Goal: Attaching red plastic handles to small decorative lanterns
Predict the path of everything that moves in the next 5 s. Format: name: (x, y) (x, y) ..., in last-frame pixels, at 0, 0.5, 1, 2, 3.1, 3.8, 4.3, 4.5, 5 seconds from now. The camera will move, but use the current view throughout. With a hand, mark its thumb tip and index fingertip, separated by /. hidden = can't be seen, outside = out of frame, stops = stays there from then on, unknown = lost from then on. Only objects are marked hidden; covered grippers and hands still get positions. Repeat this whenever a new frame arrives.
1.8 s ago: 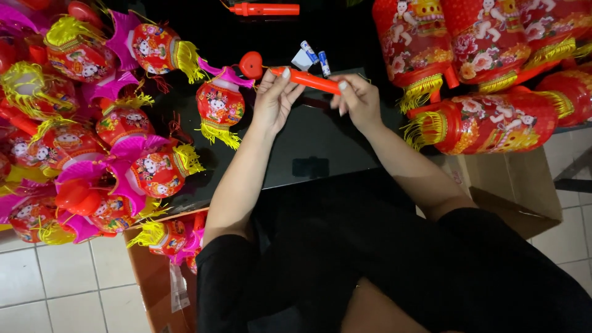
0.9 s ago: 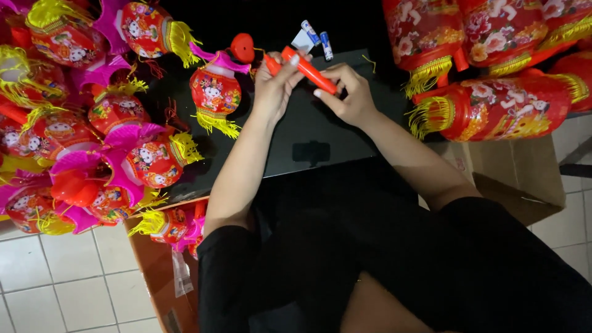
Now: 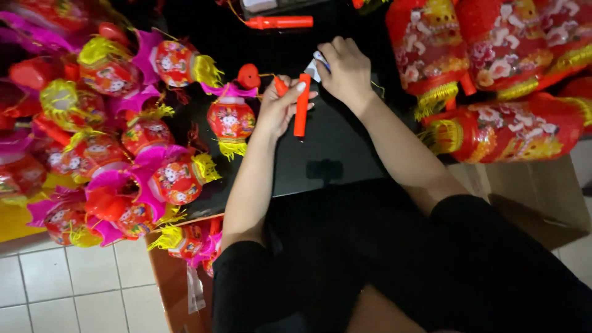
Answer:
red plastic handle tube: (302, 105) (306, 108) (304, 106) (304, 100) (304, 103) (305, 105) (304, 106) (303, 102) (293, 80)
blue and white battery: hidden hidden hidden (333, 72) (316, 80) (324, 66) (315, 76) (304, 73) (283, 51)
left hand: (302, 87)/(290, 87) (306, 91)/(294, 87) (306, 91)/(291, 87) (302, 87)/(288, 86) (306, 89)/(290, 87) (309, 92)/(292, 89) (311, 94)/(292, 90) (302, 88)/(287, 87) (263, 73)/(270, 74)
right hand: (317, 60)/(323, 50) (324, 55)/(319, 33) (316, 63)/(318, 51) (322, 74)/(333, 54) (313, 74)/(313, 74) (317, 63)/(331, 52) (311, 73)/(313, 73) (303, 81)/(298, 63) (296, 91)/(295, 59)

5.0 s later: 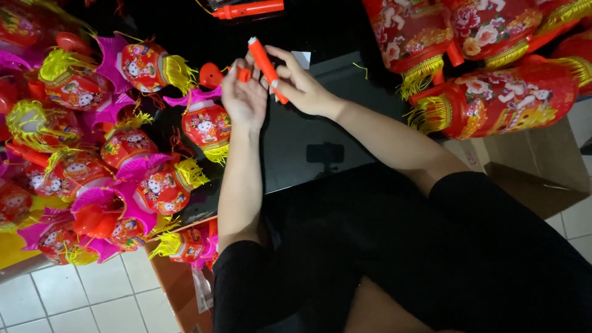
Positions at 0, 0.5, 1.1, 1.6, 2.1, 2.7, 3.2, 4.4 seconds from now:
red plastic handle tube: (267, 71) (274, 65) (280, 58) (279, 59) (283, 56) (288, 62) (284, 63) (294, 72)
red handle cap on a cord: (243, 74) (252, 46) (249, 45) (253, 45) (258, 42) (260, 44) (258, 47) (264, 46)
left hand: (234, 67)/(243, 67) (239, 41)/(251, 29) (248, 42)/(250, 26) (260, 45)/(257, 30) (263, 47)/(259, 31) (266, 49)/(261, 32) (268, 50)/(262, 34) (269, 49)/(265, 43)
right hand: (273, 82)/(266, 48) (279, 71)/(274, 55) (285, 63)/(280, 47) (286, 59)/(283, 49) (284, 56)/(283, 59) (287, 54)/(289, 61) (280, 65)/(284, 66) (281, 73)/(280, 71)

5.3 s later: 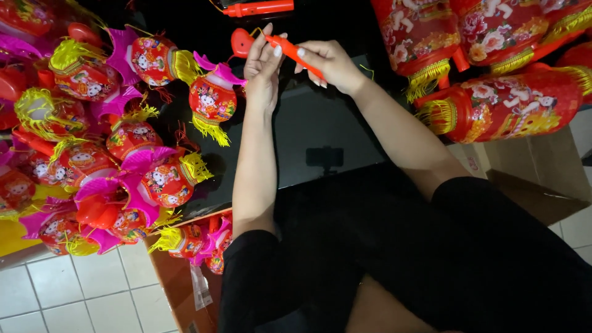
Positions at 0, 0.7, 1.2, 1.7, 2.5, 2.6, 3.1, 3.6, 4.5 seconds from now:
red plastic handle tube: (303, 60) (313, 70) (307, 68) (311, 72) (308, 74) (309, 74) (311, 72) (312, 74) (310, 79)
left hand: (280, 51)/(269, 27) (286, 58)/(280, 48) (280, 52)/(276, 42) (284, 54)/(282, 35) (279, 51)/(276, 34) (279, 53)/(276, 34) (282, 54)/(279, 35) stops
right hand: (299, 51)/(288, 51) (301, 62)/(289, 66) (293, 66)/(298, 60) (298, 51)/(298, 58) (293, 63)/(296, 61) (296, 61)/(297, 63) (297, 61)/(300, 63) (292, 69)/(294, 66) (293, 61)/(288, 70)

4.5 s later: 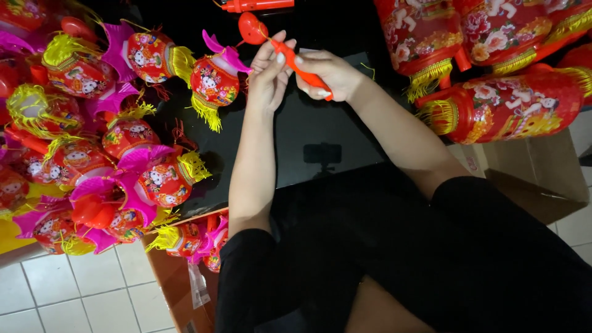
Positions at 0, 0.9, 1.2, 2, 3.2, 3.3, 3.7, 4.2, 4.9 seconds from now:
red plastic handle tube: (311, 78) (316, 69) (317, 69) (319, 69) (315, 69) (316, 68) (316, 68) (319, 59) (336, 93)
red handle cap on a cord: (280, 48) (284, 42) (285, 42) (285, 45) (284, 39) (285, 38) (289, 48) (297, 29) (323, 57)
small red lantern with pink roof and yellow tassel: (215, 81) (215, 81) (215, 81) (215, 81) (215, 81) (215, 81) (234, 66) (259, 83) (278, 105)
left hand: (283, 56)/(283, 35) (286, 51)/(294, 39) (285, 51)/(296, 40) (287, 54)/(297, 41) (286, 51)/(295, 38) (289, 51)/(298, 39) (236, 71)/(224, 60) (268, 85)/(230, 50) (243, 98)/(264, 86)
right hand: (295, 59)/(289, 68) (302, 48)/(294, 61) (303, 55)/(297, 65) (303, 53)/(294, 63) (300, 50)/(292, 58) (301, 48)/(289, 51) (308, 61)/(295, 66) (315, 48)/(291, 44) (335, 74)/(319, 78)

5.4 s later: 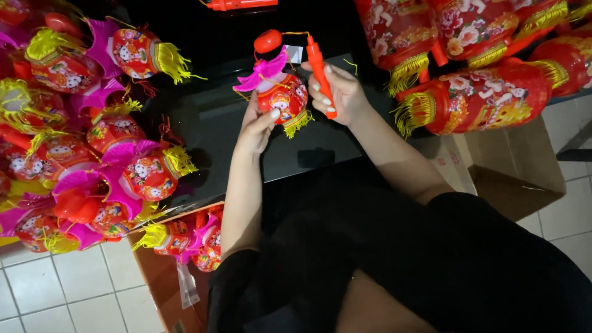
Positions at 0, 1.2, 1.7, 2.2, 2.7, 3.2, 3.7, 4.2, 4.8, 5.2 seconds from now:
red plastic handle tube: (323, 83) (324, 90) (337, 113) (333, 115) (341, 125) (347, 100) (322, 83) (320, 71) (316, 65) (318, 62)
red handle cap on a cord: (313, 46) (311, 55) (343, 126) (347, 161) (342, 85) (326, 67) (302, 51) (298, 53) (276, 58) (276, 58)
small red lantern with pink roof and yellow tassel: (282, 96) (287, 96) (303, 114) (303, 137) (308, 136) (287, 123) (206, 78) stops
left hand: (278, 112)/(271, 81) (273, 105)/(279, 88) (304, 141)/(294, 104) (301, 154)/(304, 160) (308, 162)/(305, 126) (272, 129)/(281, 122) (304, 116)/(289, 99) (305, 62)/(306, 50) (285, 56)/(285, 56) (286, 56)/(288, 56)
right hand: (325, 68)/(305, 67) (321, 71)/(308, 70) (340, 127)/(336, 113) (357, 156)/(333, 152) (342, 113)/(335, 97) (343, 71)/(323, 92) (314, 62)/(302, 73) (312, 75)/(309, 49) (318, 72)/(322, 49) (321, 69)/(325, 58)

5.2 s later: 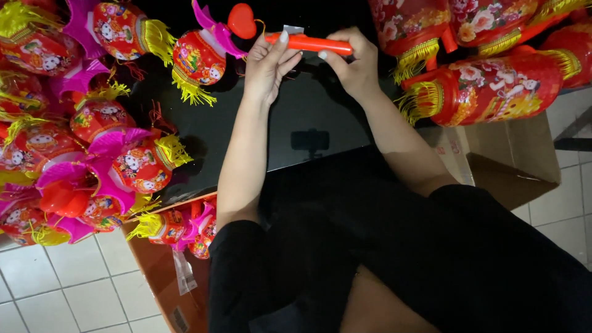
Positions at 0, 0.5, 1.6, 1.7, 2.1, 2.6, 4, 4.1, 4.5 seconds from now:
red plastic handle tube: (320, 44) (325, 47) (320, 53) (320, 50) (316, 56) (317, 54) (320, 18) (321, 15) (295, 63)
left hand: (286, 36)/(288, 36) (288, 37)/(290, 36) (281, 36)/(293, 34) (281, 35)/(294, 33) (281, 35)/(298, 38) (278, 34)/(292, 28) (267, 34)/(289, 31) (267, 34)/(287, 32) (272, 40)/(299, 26)
right hand: (323, 52)/(327, 40) (326, 48)/(333, 47) (317, 59)/(330, 29) (319, 53)/(328, 56) (315, 63)/(324, 53) (321, 58)/(327, 60) unknown

